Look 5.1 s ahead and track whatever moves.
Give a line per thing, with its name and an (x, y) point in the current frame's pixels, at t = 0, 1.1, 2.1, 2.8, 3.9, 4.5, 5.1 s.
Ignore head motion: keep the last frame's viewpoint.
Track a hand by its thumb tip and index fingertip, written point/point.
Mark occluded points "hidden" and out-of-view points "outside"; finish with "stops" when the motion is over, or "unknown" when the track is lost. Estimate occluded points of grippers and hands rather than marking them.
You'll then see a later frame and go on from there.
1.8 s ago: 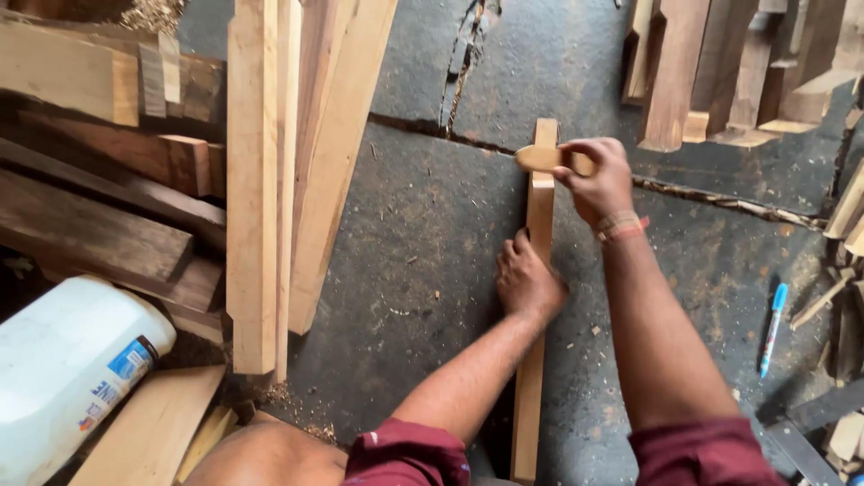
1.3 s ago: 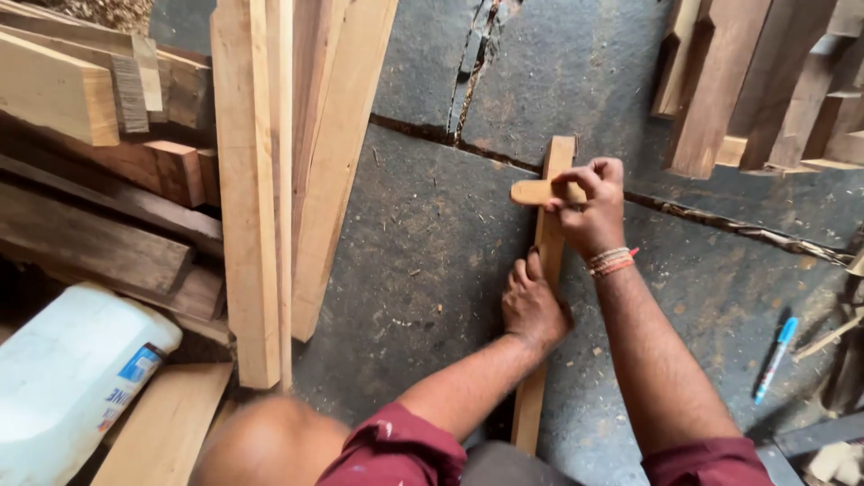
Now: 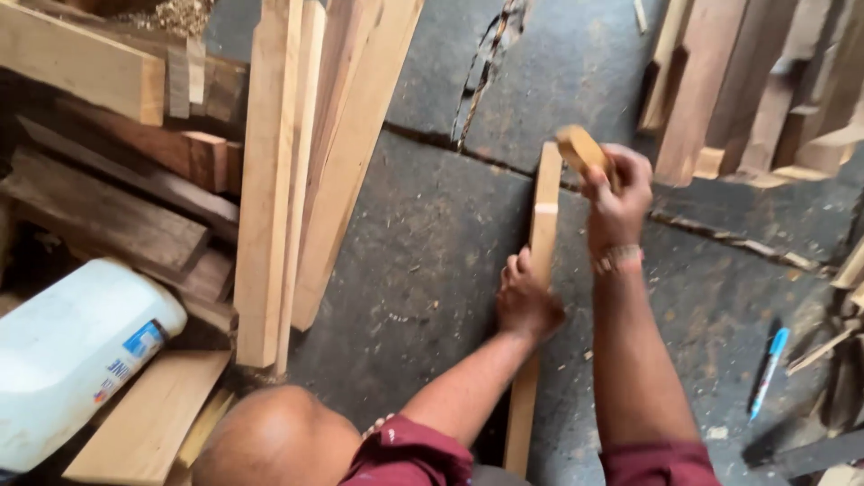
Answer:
small wooden hand plane: (586, 157) (522, 354) (510, 337) (507, 366) (501, 359) (534, 388) (580, 424)
pale notched wooden plank: (533, 311) (543, 210) (532, 209) (536, 214) (530, 209) (529, 198) (467, 202)
left hand: (548, 290)/(523, 247) (559, 283)/(549, 279) (557, 272)/(550, 268) (552, 281)/(549, 278) (546, 282)/(538, 280) (546, 267)/(554, 250) (474, 236)/(443, 226)
right hand: (591, 163)/(604, 154) (524, 370)/(537, 350) (525, 348)/(537, 331) (525, 365)/(532, 348) (509, 375)/(522, 354) (542, 390)/(549, 371) (599, 369)/(611, 373)

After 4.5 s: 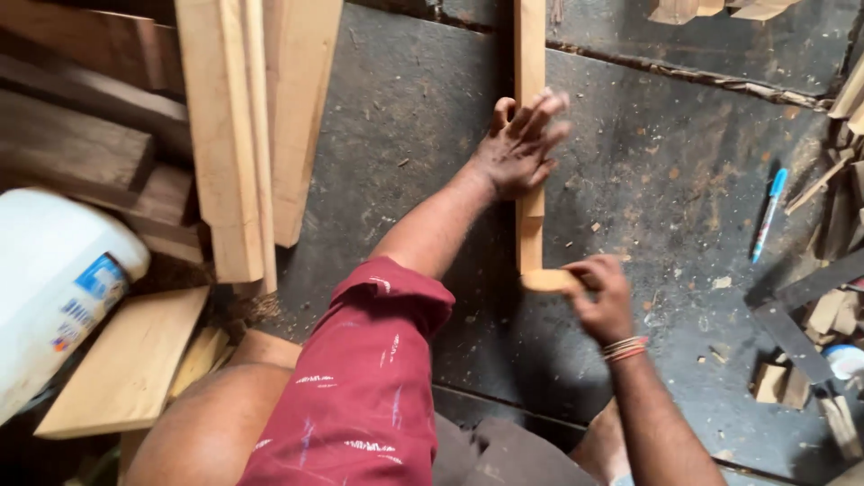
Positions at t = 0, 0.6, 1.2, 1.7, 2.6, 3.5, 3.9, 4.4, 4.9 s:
small wooden hand plane: (559, 281) (603, 316) (586, 317) (631, 299) (631, 299) (590, 283) (665, 243) (553, 206) (546, 213)
pale notched wooden plank: (529, 84) (465, 85) (238, 86) (199, 54) stops
reddish-brown plank with a knot: (672, 8) (672, 8) (672, 8) outside (565, 29) (544, 65) (549, 72) (576, 81) (574, 74)
left hand: (548, 166)/(557, 146) (475, 128)/(435, 129) (281, 164)/(192, 117) (429, 168)/(434, 132) (503, 152)/(504, 127) (492, 128)/(542, 108) (519, 150)/(547, 137) (588, 149)/(569, 138) (590, 145)/(569, 136)
right hand: (556, 293)/(562, 273) (608, 269)/(619, 271) (593, 273)/(610, 272) (654, 48)/(720, 44) (500, 156)/(556, 148) (584, 321)/(581, 274) (669, 255)/(653, 251) (544, 249)/(549, 222) (540, 242)/(549, 220)

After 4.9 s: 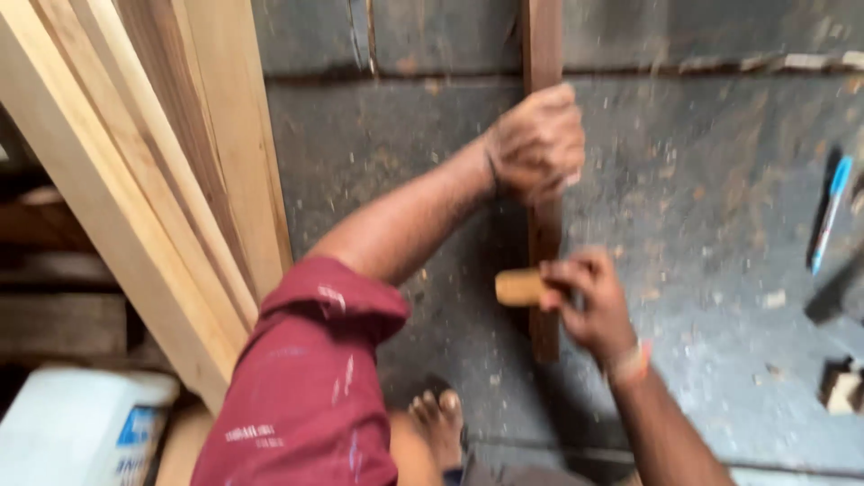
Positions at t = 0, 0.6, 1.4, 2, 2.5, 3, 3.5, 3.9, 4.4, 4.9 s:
small wooden hand plane: (532, 288) (532, 278) (534, 272) (534, 291) (533, 260) (616, 300) (678, 323) (650, 184) outside outside
reddish-brown plank with a knot: (543, 94) (548, 98) (551, 95) (545, 85) (555, 83) (548, 83) (530, 238) (542, 214) (527, 90) (523, 62)
left hand: (578, 169)/(551, 161) (566, 189)/(549, 178) (574, 184)/(558, 175) (578, 166)/(562, 164) (579, 179)/(564, 171) (588, 128)/(616, 61) (533, 291)/(506, 237) (589, 176)/(499, 117) (552, 109)/(510, 66) (542, 105)/(509, 59)
right hand: (536, 284)/(543, 259) (544, 281)/(550, 260) (533, 275)/(546, 249) (532, 289)/(546, 265) (531, 275)/(551, 256) (619, 291)/(626, 270) (702, 297)/(686, 260) (646, 157)/(672, 134) outside outside

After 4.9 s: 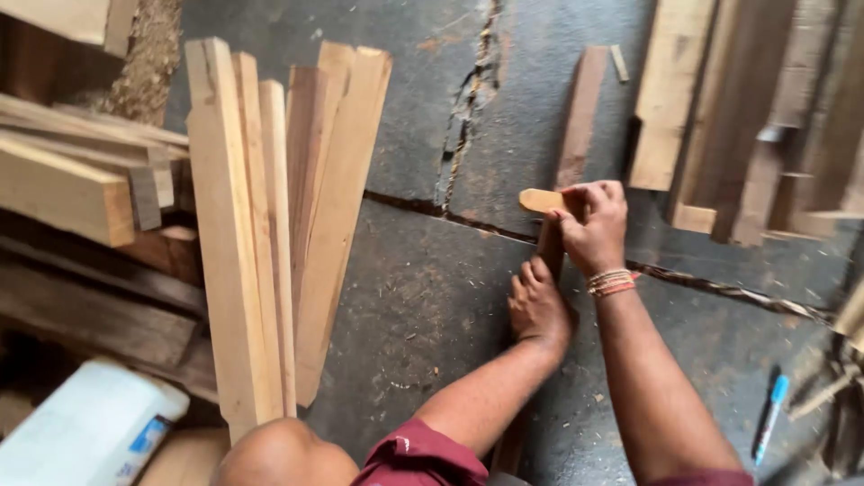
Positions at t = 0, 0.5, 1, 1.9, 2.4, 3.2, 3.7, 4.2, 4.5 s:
small wooden hand plane: (551, 203) (553, 165) (596, 194) (645, 345) stops
reddish-brown plank with a knot: (545, 263) (548, 255) (539, 283) (540, 338) (391, 252) (375, 281) (380, 250) (370, 240) (376, 241)
tan and brown notched plank: (672, 68) (672, 68) (672, 68) (672, 68) (672, 68) (672, 68) (672, 68) outside (683, 15)
left hand: (554, 291)/(535, 255) (538, 282)/(528, 259) (545, 296)/(524, 260) (548, 374)/(522, 339) (396, 263)/(373, 242) (395, 362)/(375, 301) (371, 354)/(385, 313) (366, 348)/(381, 304) (369, 350)/(387, 308)
right hand: (550, 199)/(567, 182) (551, 175)/(571, 161) (603, 203)/(623, 197) (588, 423)/(593, 421) (607, 426)/(609, 420) (597, 431)/(604, 425) (628, 289)/(646, 275) (637, 149)/(700, 137) (593, 226)/(626, 216)

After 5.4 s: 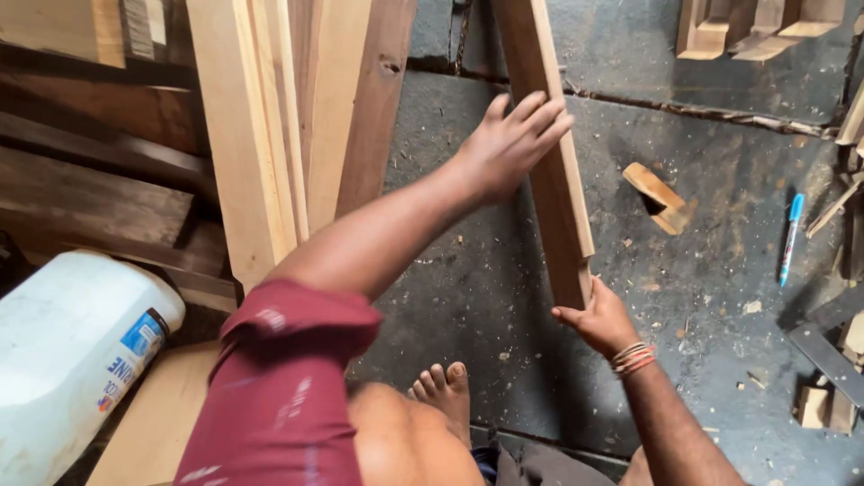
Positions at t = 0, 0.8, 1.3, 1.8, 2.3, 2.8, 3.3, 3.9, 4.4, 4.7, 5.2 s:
small wooden hand plane: (656, 197) (656, 197) (656, 197) (656, 197) (573, 59) (514, 36) (513, 56) (629, 126) (635, 210) (539, 244) (538, 253)
tan and brown notched plank: (544, 121) (608, 107) (642, 88) (551, 194) (581, 118) (539, 28) (529, 58) (551, 126) (605, 66) (590, 25) outside
left hand: (519, 160)/(568, 109) (643, 117)/(639, 95) (691, 3)/outside (553, 155)/(503, 132) (553, 142)/(521, 119) (554, 145)/(516, 110) (549, 151)/(514, 116) (541, 142)/(520, 121) (604, 90)/(615, 79) (587, 162)/(572, 159) (575, 141)/(565, 145)
right hand: (556, 309)/(574, 282) (666, 314)/(693, 274) (577, 291)/(642, 242) (676, 210)/(714, 188) (577, 68)/(589, 37) (517, 40)/(530, 14) (514, 45)/(527, 21) (642, 133)/(650, 124) (643, 213)/(656, 201) (542, 252)/(556, 230) (541, 256)/(551, 238)

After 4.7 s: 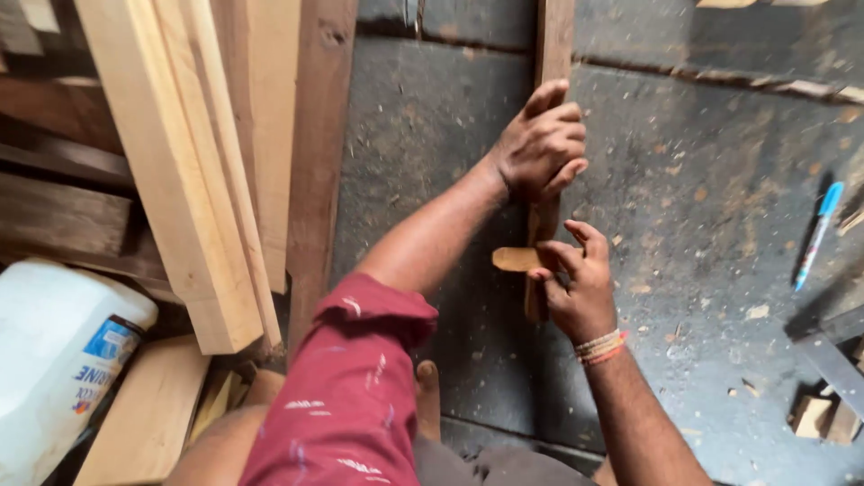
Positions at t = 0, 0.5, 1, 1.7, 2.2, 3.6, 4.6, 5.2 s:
small wooden hand plane: (527, 259) (520, 243) (518, 229) (523, 288) (610, 394) (571, 424) stops
tan and brown notched plank: (549, 115) (543, 95) (542, 101) (536, 89) (495, 87) (251, 69) (296, 86) (276, 94)
left hand: (582, 171)/(566, 165) (571, 143)/(559, 145) (575, 156)/(564, 153) (571, 148)/(563, 136) (492, 133)/(457, 122) (298, 210)/(291, 163) (296, 94)/(273, 31) (288, 139)/(270, 85)
right hand: (529, 270)/(545, 246) (528, 275)/(540, 254) (527, 252)/(544, 230) (536, 264)/(543, 240) (602, 249)/(619, 240) (556, 268)/(560, 256) (531, 254)/(533, 243) (583, 247)/(589, 236)

